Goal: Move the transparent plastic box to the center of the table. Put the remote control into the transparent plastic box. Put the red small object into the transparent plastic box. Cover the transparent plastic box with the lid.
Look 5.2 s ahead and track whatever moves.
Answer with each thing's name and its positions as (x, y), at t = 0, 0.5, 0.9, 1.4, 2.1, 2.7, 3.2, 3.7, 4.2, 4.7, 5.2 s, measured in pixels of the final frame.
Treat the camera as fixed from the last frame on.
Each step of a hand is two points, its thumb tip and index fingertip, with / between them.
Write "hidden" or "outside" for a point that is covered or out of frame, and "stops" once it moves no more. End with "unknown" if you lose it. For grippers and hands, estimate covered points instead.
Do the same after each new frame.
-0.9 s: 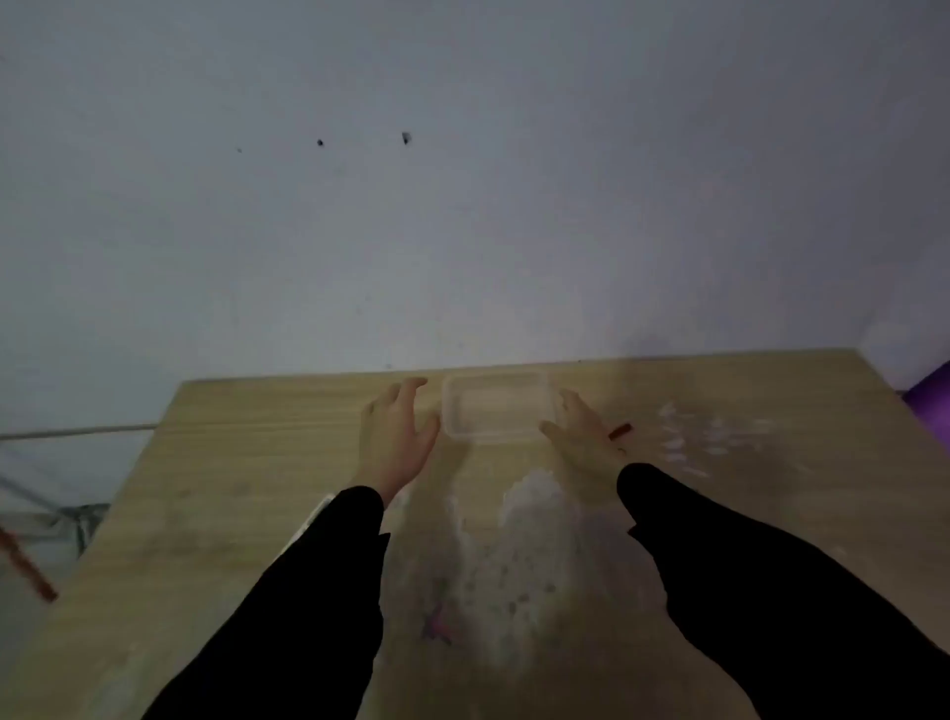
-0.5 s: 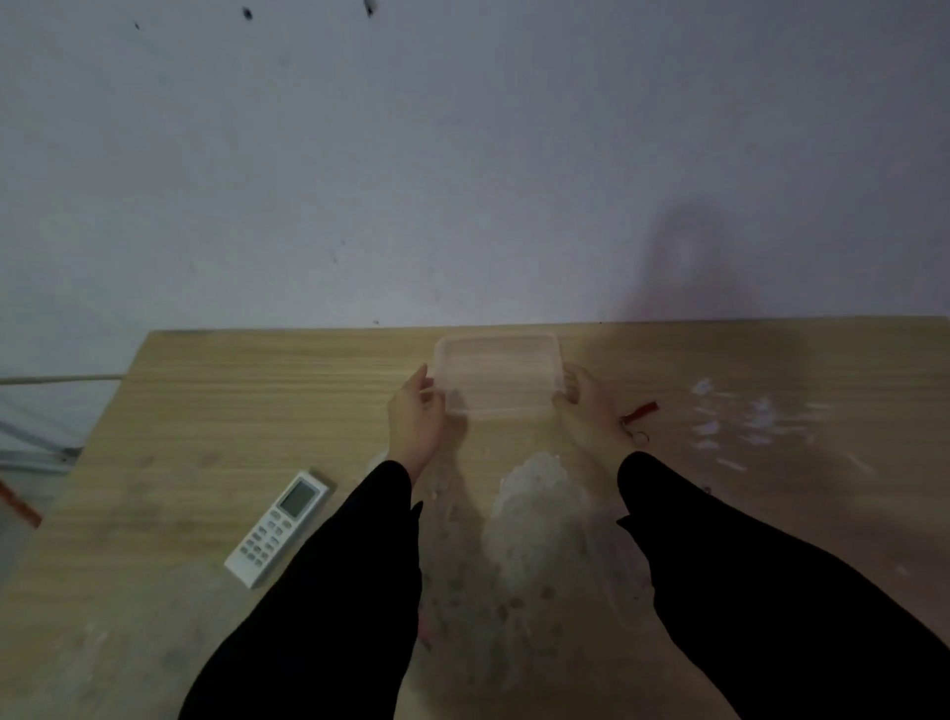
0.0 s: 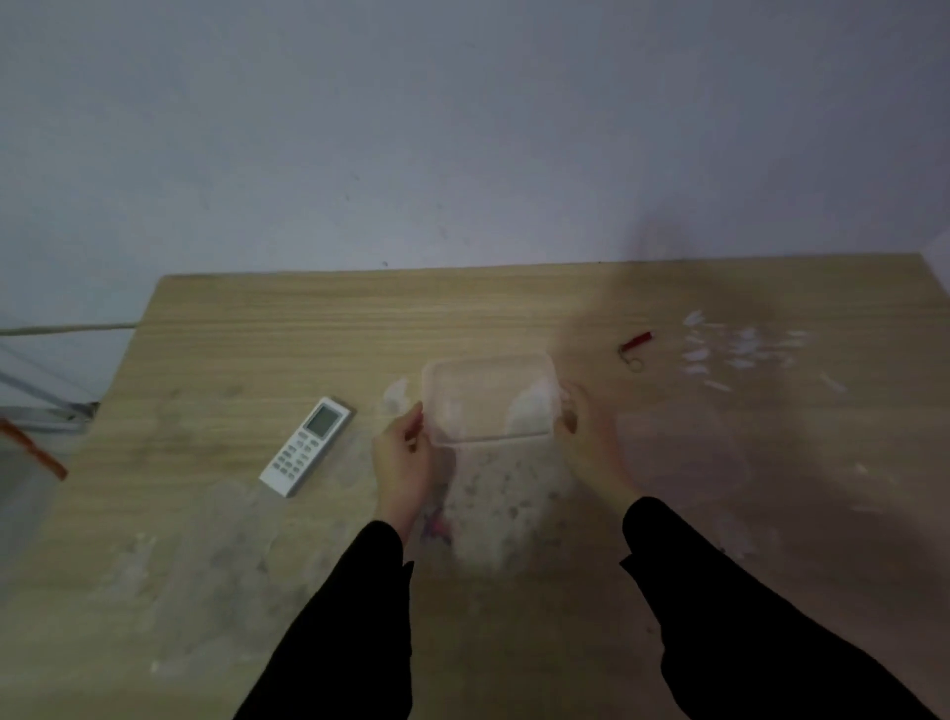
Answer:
transparent plastic box: (491, 399) (488, 506) stops
white remote control: (306, 445) (306, 445) (304, 445) (458, 491) (481, 541) stops
small red keychain: (635, 343) (635, 343) (635, 343) (635, 343) (635, 343) (630, 345) (557, 390) (468, 475) (472, 488) (463, 480) (463, 480)
transparent plastic lid: (672, 454) (672, 454) (672, 454) (672, 454) (672, 454) (672, 454) (672, 454) (672, 454) (672, 454) (667, 442) (510, 435)
left hand: (423, 432)/(420, 406) (408, 540)/(406, 510) (309, 482)/(284, 459) (438, 529)/(443, 488) (452, 528)/(452, 493) (476, 491)/(458, 445) (481, 463)/(470, 416) (458, 477)/(463, 467) (468, 497)/(466, 488) (472, 559)/(471, 524) (442, 485)/(421, 449)
right hand: (562, 423)/(559, 387) (561, 543)/(560, 493) (559, 542)/(562, 496) (561, 542)/(562, 496) (574, 515)/(567, 501) (627, 354)/(628, 347) (569, 400)/(561, 393) (524, 480)/(517, 479) (521, 507)/(518, 504) (635, 490)/(637, 483) (591, 450)/(588, 463)

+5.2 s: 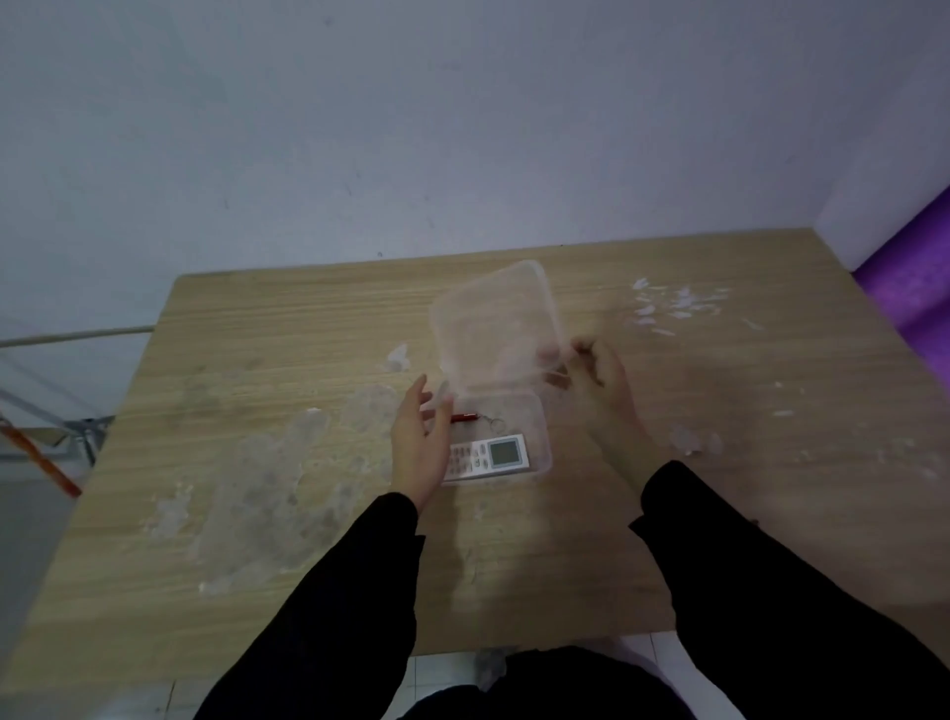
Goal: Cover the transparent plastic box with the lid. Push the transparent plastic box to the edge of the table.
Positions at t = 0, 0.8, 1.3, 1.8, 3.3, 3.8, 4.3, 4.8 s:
transparent plastic box: (485, 438) (485, 438) (485, 438) (485, 438) (485, 438) (485, 438) (453, 419) (317, 348)
transparent plastic lid: (500, 328) (481, 434) (481, 434) (477, 434) (477, 418) (475, 429) (446, 410) (297, 332)
left hand: (448, 396)/(428, 376) (418, 470)/(413, 443) (420, 479)/(417, 449) (438, 452)/(425, 422) (486, 433)/(472, 382) (483, 474)/(480, 445) (446, 498)/(438, 451) (306, 411)/(286, 370)
right hand: (561, 348)/(559, 355) (550, 454)/(549, 428) (552, 465)/(546, 432) (511, 446)/(524, 402) (484, 434)/(496, 381) (488, 439)/(504, 402) (482, 477)/(480, 434) (348, 407)/(339, 359)

